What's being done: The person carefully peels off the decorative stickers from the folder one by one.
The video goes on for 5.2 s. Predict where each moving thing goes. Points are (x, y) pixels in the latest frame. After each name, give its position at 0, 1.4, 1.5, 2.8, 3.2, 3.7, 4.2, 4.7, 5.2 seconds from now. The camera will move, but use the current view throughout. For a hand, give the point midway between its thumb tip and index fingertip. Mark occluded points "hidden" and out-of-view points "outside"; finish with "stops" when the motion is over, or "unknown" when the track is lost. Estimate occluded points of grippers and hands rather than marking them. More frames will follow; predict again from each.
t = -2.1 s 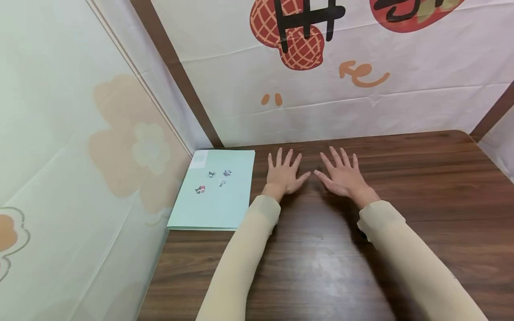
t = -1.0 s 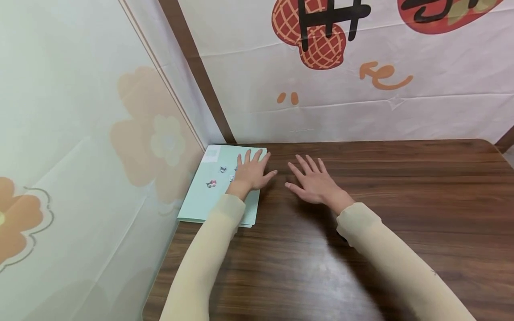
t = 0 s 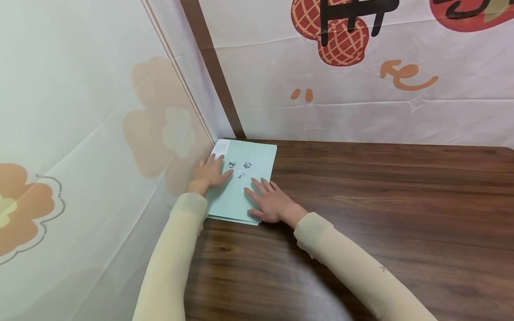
light green paper folder: (239, 179) (244, 181) (245, 182) (287, 184) (299, 185) (311, 187) (322, 188) (336, 190) (346, 193)
left hand: (217, 162) (216, 176) (217, 176) (254, 189) (265, 192) (276, 193) (286, 195) (299, 197) (309, 200)
right hand: (236, 200) (247, 208) (249, 208) (296, 209) unknown

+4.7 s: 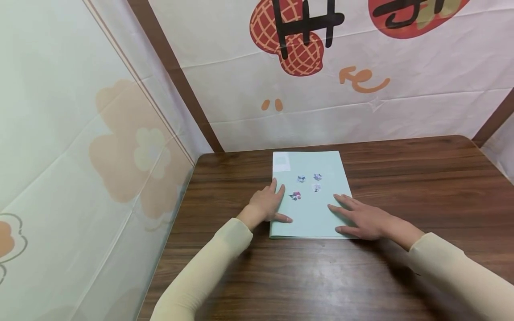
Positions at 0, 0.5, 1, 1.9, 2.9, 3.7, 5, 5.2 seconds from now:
light green paper folder: (310, 192) (320, 194) (329, 194) (335, 195) stops
purple cartoon sticker: (318, 177) (318, 177) (318, 177) (318, 177) (318, 177) (318, 177) (337, 176) (337, 175)
left hand: (277, 202) (287, 204) (295, 204) (301, 199) (301, 196) unknown
right hand: (321, 217) (332, 219) (341, 219) (348, 220) (348, 219) (338, 183) (334, 175) (334, 176)

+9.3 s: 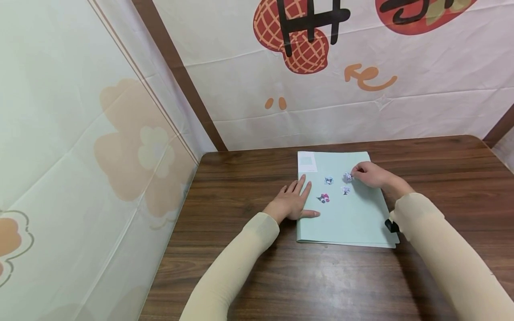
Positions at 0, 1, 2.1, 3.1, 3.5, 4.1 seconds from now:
purple cartoon sticker: (348, 177) (355, 178) (416, 184) (431, 185) stops
right hand: (341, 174) (348, 174) (408, 181) (424, 183) (422, 186) (419, 186)

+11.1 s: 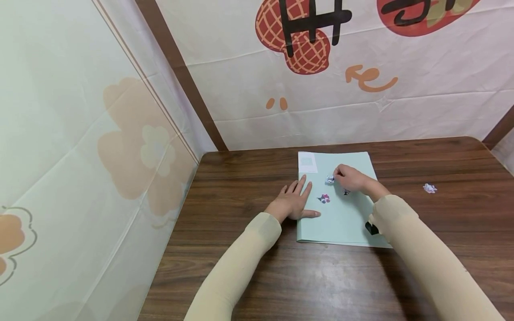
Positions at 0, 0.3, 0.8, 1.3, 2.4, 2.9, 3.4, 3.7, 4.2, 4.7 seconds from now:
blue and white cartoon sticker: (330, 181) (329, 180) (341, 174) (364, 169) (407, 176) stops
right hand: (323, 176) (323, 176) (333, 170) (356, 165) (402, 173) unknown

